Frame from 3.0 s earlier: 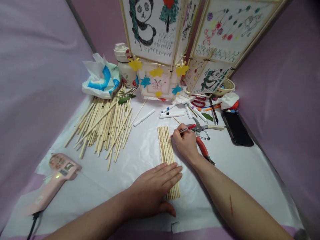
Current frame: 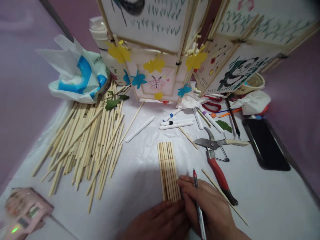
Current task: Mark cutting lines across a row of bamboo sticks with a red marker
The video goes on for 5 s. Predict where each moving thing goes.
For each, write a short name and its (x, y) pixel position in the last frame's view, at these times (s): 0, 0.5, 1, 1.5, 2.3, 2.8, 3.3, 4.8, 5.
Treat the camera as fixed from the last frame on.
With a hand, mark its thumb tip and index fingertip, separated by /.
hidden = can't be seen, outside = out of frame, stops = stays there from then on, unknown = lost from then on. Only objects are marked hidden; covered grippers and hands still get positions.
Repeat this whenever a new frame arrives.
red marker pen: (199, 207) (200, 214) (196, 202) (193, 194) (213, 206) (225, 218) (222, 214) (197, 164) (196, 164)
right hand: (188, 194)/(180, 188) (190, 198)/(181, 196) (187, 196)/(183, 198) (187, 192)/(182, 193) (201, 203)/(192, 195) (215, 208)/(203, 195) (212, 204)/(200, 190) (184, 160)/(188, 168) (184, 161)/(187, 167)

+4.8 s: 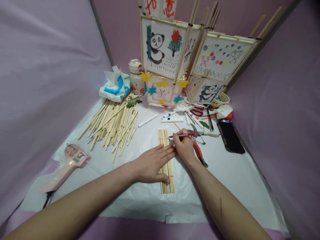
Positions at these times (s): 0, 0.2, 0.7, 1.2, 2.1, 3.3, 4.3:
red marker pen: (182, 135) (182, 135) (179, 135) (176, 135) (175, 136) (172, 134) (173, 134)
left hand: (173, 186)/(178, 153) (173, 187)/(178, 153) (174, 187)/(178, 152) (176, 191)/(181, 153) (176, 187)/(180, 153) stops
right hand: (175, 133)/(177, 138) (175, 133)/(176, 138) (173, 134)/(175, 138) (170, 133)/(173, 138) (169, 134)/(172, 138) (165, 134)/(168, 138) (165, 134)/(168, 138)

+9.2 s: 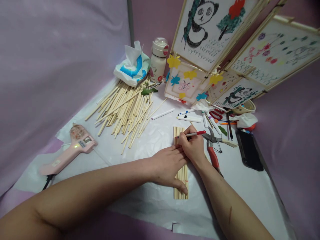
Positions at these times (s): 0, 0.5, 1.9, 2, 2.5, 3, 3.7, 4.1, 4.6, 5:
red marker pen: (190, 135) (190, 135) (192, 134) (192, 134) (192, 134) (192, 134) (192, 134) (199, 134) stops
right hand: (182, 134)/(185, 139) (182, 134)/(185, 139) (184, 133)/(188, 139) (184, 133)/(188, 139) (184, 134)/(188, 139) (184, 133)/(188, 139) (184, 133)/(188, 138) (190, 133)/(193, 139) stops

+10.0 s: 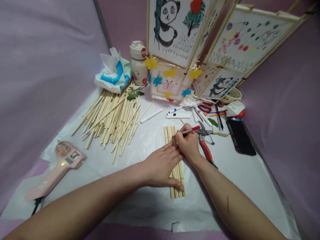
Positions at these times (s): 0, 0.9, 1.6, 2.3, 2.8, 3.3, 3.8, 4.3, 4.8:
left hand: (188, 196)/(188, 155) (189, 197)/(188, 155) (187, 195)/(188, 153) (185, 190)/(186, 152) stops

